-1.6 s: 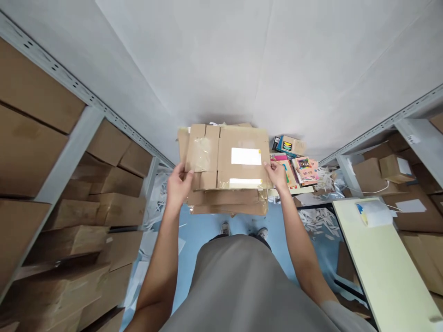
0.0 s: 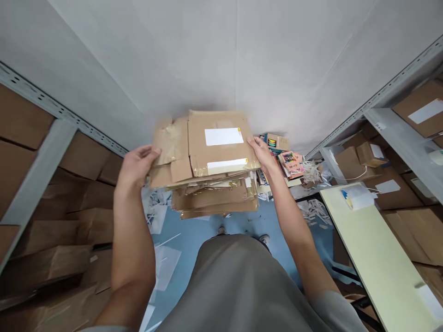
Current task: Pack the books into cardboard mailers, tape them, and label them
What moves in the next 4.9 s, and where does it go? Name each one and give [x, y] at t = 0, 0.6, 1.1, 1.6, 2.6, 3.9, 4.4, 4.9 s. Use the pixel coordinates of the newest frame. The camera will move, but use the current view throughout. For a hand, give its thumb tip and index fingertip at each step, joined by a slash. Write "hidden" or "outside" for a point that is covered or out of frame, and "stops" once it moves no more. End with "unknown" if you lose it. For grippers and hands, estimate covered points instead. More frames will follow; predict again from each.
small brown cardboard box with white labels: [204, 148] [199, 149] hidden hidden [393, 242] [397, 247] [402, 247] [413, 248]
left hand: [160, 151]/[155, 148] [228, 170]/[228, 146] unknown
right hand: [244, 137]/[243, 136] [236, 150]/[231, 148] [226, 173]/[222, 167] [269, 165]/[255, 162] outside/[434, 282] outside/[428, 267] outside/[434, 268] outside

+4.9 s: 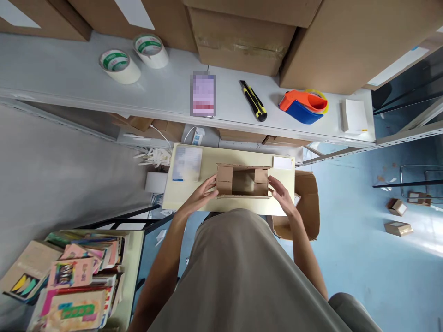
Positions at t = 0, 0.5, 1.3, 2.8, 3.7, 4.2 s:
small brown cardboard box with white labels: [242, 181] [243, 185] [243, 183] [231, 179] stops
orange and blue tape dispenser: [304, 105] [304, 105] [304, 105] [242, 178] [229, 199] [238, 191]
left hand: [220, 192]/[218, 176] [221, 186]/[220, 171] [225, 181]/[222, 177] [230, 192]/[232, 187] [218, 185]/[223, 188] [205, 177]/[209, 181]
right hand: [268, 191]/[267, 177] [263, 186]/[269, 171] [268, 185]/[265, 180] [237, 190]/[238, 182] [227, 206]/[242, 205] [232, 197]/[255, 200]

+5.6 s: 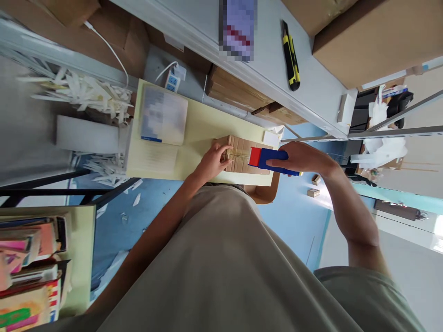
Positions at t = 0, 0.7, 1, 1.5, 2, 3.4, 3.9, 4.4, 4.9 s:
small brown cardboard box with white labels: [242, 155] [253, 160] [256, 161] [255, 162] [257, 162] [290, 163] [258, 158] [239, 154] [247, 155]
orange and blue tape dispenser: [273, 160] [265, 164] [266, 166] [267, 168] [292, 174] [336, 97] [324, 91] stops
left hand: [229, 160]/[232, 149] [232, 152]/[226, 151] [234, 152]/[230, 154] [236, 156]/[233, 160] [237, 155]/[235, 158] [335, 132]/[358, 114] [246, 146]/[239, 133] [229, 156]/[220, 159] [221, 159]/[219, 161]
right hand: [263, 164]/[284, 168] [260, 165]/[266, 164] [263, 167]/[266, 167] [264, 168]/[265, 167] [286, 175]/[295, 181] [327, 113]/[331, 102] [297, 130]/[301, 118] unknown

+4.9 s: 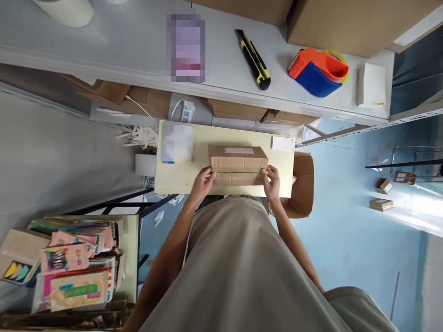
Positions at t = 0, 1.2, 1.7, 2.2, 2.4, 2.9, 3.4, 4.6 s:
small brown cardboard box with white labels: [238, 166] [233, 149] [235, 160] [234, 164] [235, 164] [235, 157] [238, 161] [238, 165]
left hand: [216, 172]/[215, 174] [212, 159]/[208, 160] unknown
right hand: [264, 169]/[259, 171] [263, 163]/[263, 158] [255, 165]/[263, 148] [256, 168]/[255, 153] [260, 154]/[260, 148] [257, 141]/[257, 137] [269, 163]/[273, 155] [181, 147]/[182, 150]

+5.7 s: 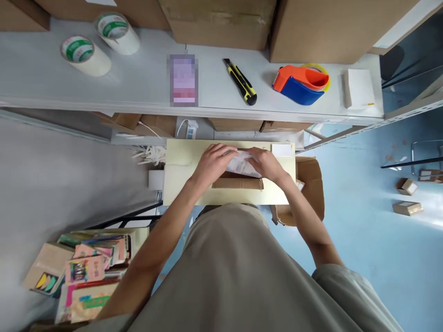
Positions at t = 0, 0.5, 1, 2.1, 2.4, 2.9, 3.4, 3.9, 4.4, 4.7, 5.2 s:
small brown cardboard box with white labels: [237, 176] [237, 176] [237, 176] [237, 176] [237, 167] [240, 168] [238, 163] [243, 172] stops
orange and blue tape dispenser: [301, 84] [301, 84] [301, 84] [301, 84] [301, 84] [301, 84] [301, 84] [301, 84] [301, 84] [299, 85] [283, 112]
left hand: [231, 157]/[241, 158] [228, 159]/[237, 156] [225, 157]/[234, 155] [222, 168]/[230, 159] [214, 170]/[211, 158] [231, 184]/[225, 163] [221, 166]/[216, 158] [224, 172]/[221, 168] [221, 160]/[218, 156] [259, 112]/[261, 106] [262, 149]/[261, 146]
right hand: [248, 158]/[242, 152] [248, 158]/[239, 158] [246, 156]/[235, 154] [247, 159]/[243, 152] [262, 160]/[262, 151] [256, 154]/[259, 155] [258, 166]/[258, 161] [264, 174]/[262, 171] [271, 166]/[267, 163] [296, 98]/[307, 81] [280, 125]/[286, 116]

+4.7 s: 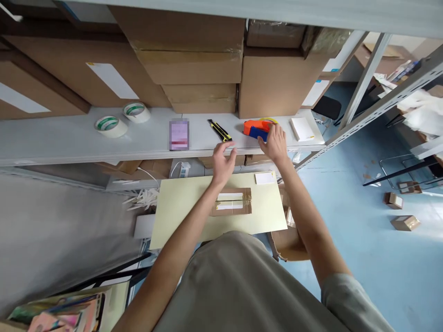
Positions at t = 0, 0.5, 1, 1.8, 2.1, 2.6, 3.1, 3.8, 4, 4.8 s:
orange and blue tape dispenser: [260, 130] [252, 147] [225, 196] [203, 220] [200, 220] [205, 215] [211, 202] [201, 202] [201, 204] [247, 199]
left hand: [233, 149]/[234, 146] [239, 175]/[239, 173] [217, 209]/[219, 207] [180, 208]/[190, 210] [178, 209]/[187, 212] [182, 204]/[189, 208] [201, 198]/[203, 204] [214, 206]/[209, 195] [217, 211]/[219, 196] [218, 209]/[218, 200]
right hand: [259, 138]/[264, 127] [251, 156]/[256, 150] [219, 202]/[225, 200] [197, 232]/[211, 221] [193, 229]/[209, 221] [198, 221]/[216, 217] [202, 206]/[220, 208] [193, 205]/[210, 204] [194, 208]/[210, 205] [240, 203]/[251, 199]

